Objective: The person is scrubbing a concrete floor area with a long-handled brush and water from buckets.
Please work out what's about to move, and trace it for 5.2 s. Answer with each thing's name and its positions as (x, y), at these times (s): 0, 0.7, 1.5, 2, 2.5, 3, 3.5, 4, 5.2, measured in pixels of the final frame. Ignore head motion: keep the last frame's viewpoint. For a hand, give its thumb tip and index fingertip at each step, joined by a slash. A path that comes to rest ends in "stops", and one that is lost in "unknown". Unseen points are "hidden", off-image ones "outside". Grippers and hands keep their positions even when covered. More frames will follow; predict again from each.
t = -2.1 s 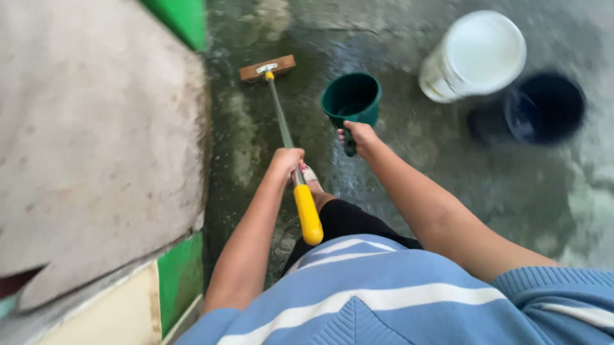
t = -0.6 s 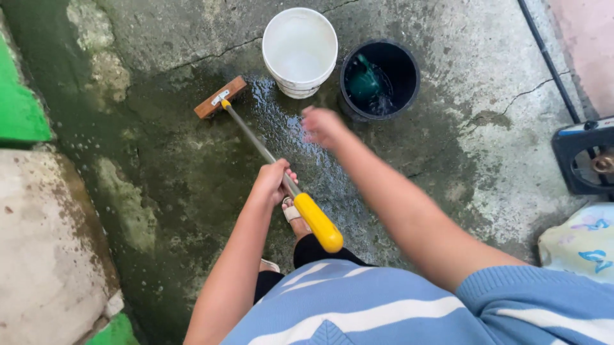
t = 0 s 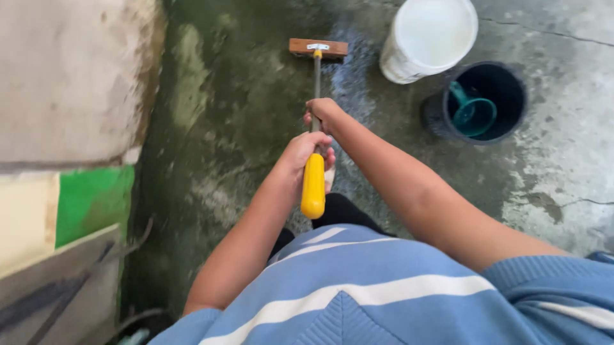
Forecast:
long-handled scrub brush with yellow grip: (317, 107) (217, 166) (201, 181) (205, 162) (193, 199) (204, 193) (191, 104) (161, 96) outside
left hand: (329, 138)/(325, 140) (217, 213)/(214, 200) (200, 248)/(197, 231) (206, 220)/(202, 204) (188, 265)/(184, 243) (215, 266)/(204, 247) (199, 154)/(191, 141) (159, 153)/(152, 138) (135, 3)/outside
right hand: (305, 104)/(308, 109) (220, 167)/(224, 166) (207, 192)/(213, 190) (212, 167)/(215, 167) (198, 207)/(204, 199) (213, 214)/(215, 201) (203, 120)/(206, 118) (164, 108)/(176, 119) outside

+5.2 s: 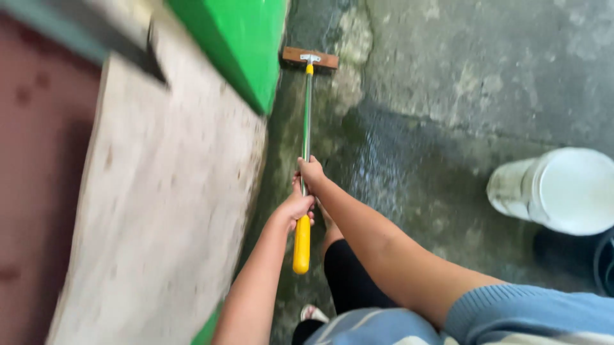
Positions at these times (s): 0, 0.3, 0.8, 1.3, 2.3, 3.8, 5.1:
long-handled scrub brush with yellow grip: (306, 146) (313, 84) (317, 87) (315, 61) outside (323, 19) (325, 31)
left hand: (315, 200)/(300, 174) (323, 123)/(314, 114) (335, 136)/(314, 124) (323, 117)/(305, 101) (332, 10)/(314, 8) (346, 56)/(322, 47) (345, 82)/(317, 65)
right hand: (299, 156)/(302, 159) (305, 97)/(306, 106) (312, 102)/(315, 102) (304, 82)/(310, 77) (314, 11)/(323, 7) (319, 42)/(319, 38) (315, 64)/(320, 54)

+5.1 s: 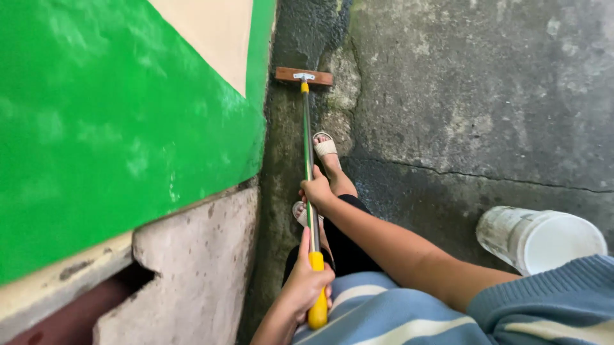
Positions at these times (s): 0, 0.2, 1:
long-handled scrub brush with yellow grip: (309, 168) (296, 172) (329, 152)
left hand: (331, 274)/(303, 229) (307, 281)/(283, 234) (376, 243)/(337, 204)
right hand: (301, 183)/(306, 166) (289, 190)/(302, 168) (322, 160)/(324, 163)

